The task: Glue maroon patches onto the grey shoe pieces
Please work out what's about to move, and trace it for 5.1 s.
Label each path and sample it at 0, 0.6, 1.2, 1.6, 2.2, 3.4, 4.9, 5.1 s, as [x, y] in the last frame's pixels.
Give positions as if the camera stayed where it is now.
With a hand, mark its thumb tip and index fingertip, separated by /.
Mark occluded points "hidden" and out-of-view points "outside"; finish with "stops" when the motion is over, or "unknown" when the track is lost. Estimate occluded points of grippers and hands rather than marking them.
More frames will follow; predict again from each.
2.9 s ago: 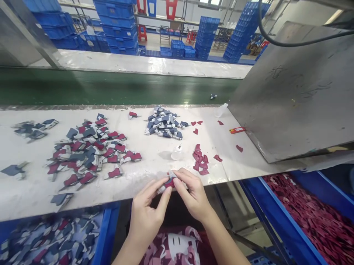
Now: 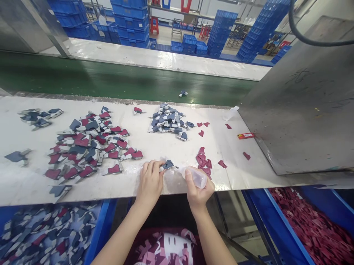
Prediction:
translucent glue bottle: [195, 177] [188, 177] [187, 175] [186, 175] [193, 172] [176, 151] stops
grey shoe piece: [168, 165] [167, 165] [168, 165] [168, 165] [167, 165] [168, 162] [174, 175] [176, 175]
grey shoe piece: [183, 93] [183, 93] [183, 93] [183, 93] [183, 93] [130, 81] hidden hidden
left hand: [163, 169]/[165, 165] [163, 169]/[165, 165] [163, 169]/[165, 165] [163, 170]/[165, 165] [163, 169]/[165, 165] [135, 85]/[129, 87] [175, 181]/[172, 176] [175, 184]/[173, 177]
right hand: [188, 171]/[188, 170] [180, 173]/[180, 169] [178, 172]/[179, 167] [178, 172]/[179, 168] [184, 167]/[185, 164] [189, 155]/[193, 146] [184, 176]/[182, 173] [183, 178]/[182, 180]

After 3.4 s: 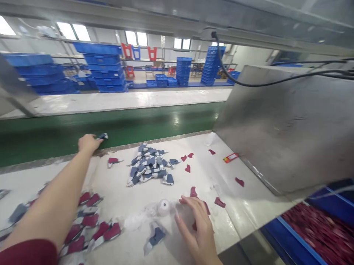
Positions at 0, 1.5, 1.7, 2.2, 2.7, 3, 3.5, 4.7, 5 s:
grey shoe piece: [155, 239] outside outside outside outside outside outside outside outside
left hand: [111, 136]/[105, 139] outside outside outside outside outside outside outside outside
right hand: [180, 215]/[182, 199] outside/[173, 259] outside outside outside/[175, 260] outside outside outside outside

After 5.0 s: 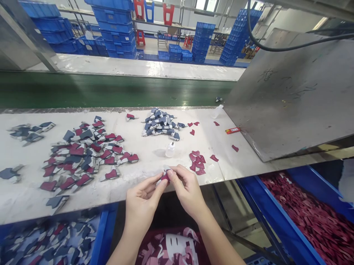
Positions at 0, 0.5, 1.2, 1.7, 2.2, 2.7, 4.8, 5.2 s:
translucent glue bottle: [170, 150] [170, 150] [170, 150] [170, 150] [170, 151] [173, 159] hidden [185, 176]
grey shoe piece: [165, 176] [156, 176] [157, 171] hidden hidden hidden hidden hidden
grey shoe piece: hidden hidden hidden hidden [169, 125] [164, 131] hidden hidden
grey shoe piece: [218, 100] [218, 100] [218, 100] [218, 100] [218, 100] [218, 100] [155, 96] [151, 90]
maroon patch: [165, 178] [153, 179] hidden hidden hidden hidden hidden hidden
left hand: [167, 181]/[164, 173] [154, 182]/[154, 176] [146, 176]/[151, 171] [161, 131]/[163, 127] [169, 128]/[172, 129] [162, 127]/[169, 130] [154, 99]/[150, 97] [142, 100]/[142, 105]
right hand: [169, 171]/[161, 175] [158, 176]/[154, 172] [161, 175]/[158, 167] [166, 162]/[165, 150] [166, 163]/[163, 151] [175, 168]/[168, 161] unknown

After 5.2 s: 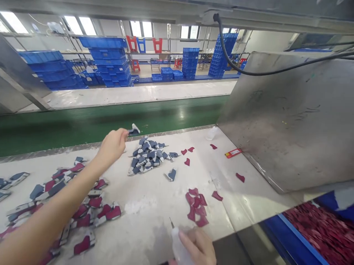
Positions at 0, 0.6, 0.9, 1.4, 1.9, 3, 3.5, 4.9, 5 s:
translucent glue bottle: [180, 249] [196, 254] [196, 253] [191, 249] [198, 249] [187, 244] [195, 246] [174, 213] [173, 212]
grey shoe piece: [134, 130] [161, 236] [161, 233] [161, 233] [161, 231] [161, 230] [162, 230] [136, 228] [138, 229]
left hand: [128, 137]/[130, 141] [159, 238]/[161, 222] [159, 235]/[159, 227] [158, 234]/[159, 227] [159, 234]/[159, 227] [157, 234]/[159, 226] [159, 233]/[159, 227] [134, 233]/[129, 218] [136, 234]/[131, 219]
right hand: [180, 256]/[182, 234] [183, 245]/[189, 233] [184, 243]/[188, 235] [180, 240]/[183, 234] [188, 238]/[188, 236] [177, 238]/[177, 233] [186, 239]/[185, 235] [166, 225]/[178, 198] [171, 226]/[182, 196]

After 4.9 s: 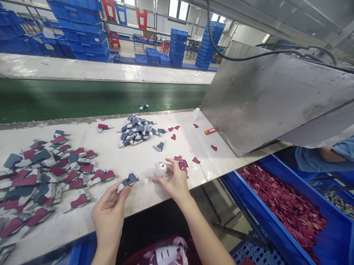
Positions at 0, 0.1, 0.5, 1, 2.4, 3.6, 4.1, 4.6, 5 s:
grey shoe piece: [129, 180] [131, 181] [137, 185] [137, 187] [138, 184] [147, 188] [140, 189] [140, 186] [140, 185]
grey shoe piece: [144, 106] [144, 106] [144, 106] [144, 106] [110, 113] [139, 157] stops
maroon patch: hidden hidden [179, 167] [180, 173] [145, 211] [156, 193] [175, 178] [206, 139] [206, 139]
left hand: [128, 185]/[122, 178] [130, 186]/[124, 178] [136, 189]/[132, 185] [135, 191]/[132, 188] [112, 111]/[109, 113] [145, 195]/[144, 189] [139, 193]/[137, 188] stops
right hand: [155, 179]/[165, 160] [159, 180]/[168, 158] [178, 164]/[181, 166] [184, 172]/[192, 181] [147, 213]/[149, 211] [162, 190]/[162, 193] [181, 174]/[182, 177] [196, 157]/[199, 152] [198, 160]/[192, 161]

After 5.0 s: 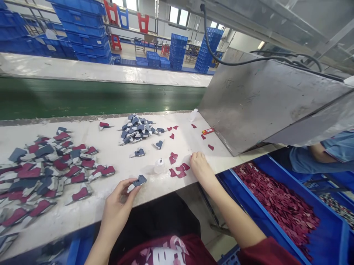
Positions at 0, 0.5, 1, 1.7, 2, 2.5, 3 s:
grey shoe piece: [139, 181] [151, 184] [150, 188] [152, 189] [154, 190] [154, 191] [153, 193]
maroon patch: [192, 156] [162, 182] [152, 187] [155, 192] hidden hidden hidden
left hand: [138, 187]/[135, 182] [152, 191]/[148, 183] [154, 195]/[150, 186] [153, 194]/[148, 180] [154, 196]/[149, 178] [152, 196]/[147, 181] [147, 200]/[150, 192]
right hand: [195, 158]/[189, 160] [168, 181]/[166, 179] [157, 185]/[157, 184] [159, 188]/[155, 177] [161, 189]/[154, 184] [159, 193]/[153, 186] [155, 194]/[151, 187]

